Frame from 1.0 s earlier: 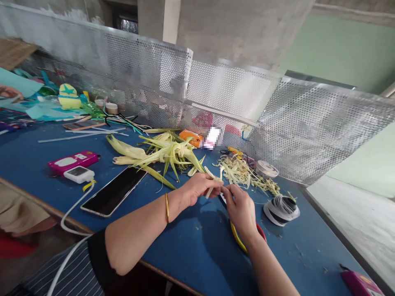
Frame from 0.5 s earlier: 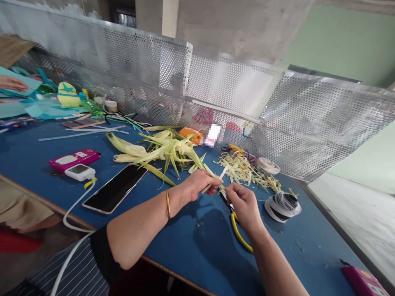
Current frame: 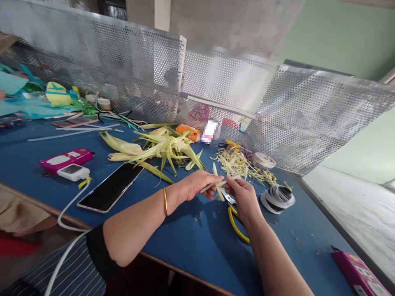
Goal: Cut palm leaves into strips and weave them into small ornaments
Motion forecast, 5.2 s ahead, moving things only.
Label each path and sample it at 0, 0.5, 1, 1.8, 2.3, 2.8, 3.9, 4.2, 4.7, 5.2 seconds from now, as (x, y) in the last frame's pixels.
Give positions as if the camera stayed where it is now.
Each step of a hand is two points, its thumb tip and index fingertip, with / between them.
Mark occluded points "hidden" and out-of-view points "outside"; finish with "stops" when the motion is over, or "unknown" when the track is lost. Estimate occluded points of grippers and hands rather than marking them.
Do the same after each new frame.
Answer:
small woven palm leaf strip ornament: (218, 185) (223, 189) (224, 194) (223, 192) (222, 184) (223, 192) (217, 173) (216, 174) (215, 175) (217, 172)
left hand: (230, 180)/(219, 188) (232, 191)/(221, 197) (226, 195)/(219, 200) (225, 197)/(221, 199) (226, 180)/(223, 188) (231, 191)/(227, 197) (224, 178)/(219, 174) (226, 177)/(218, 174) (224, 177)/(217, 173) (219, 175)/(221, 170)
right hand: (226, 175)/(226, 185) (222, 178)/(222, 187) (223, 177)/(223, 185) (224, 176)/(224, 185) (235, 170)/(231, 176) (230, 174)/(228, 177) (216, 181)/(218, 193) (214, 183)/(217, 194) (214, 184)/(217, 196) (225, 176)/(226, 177)

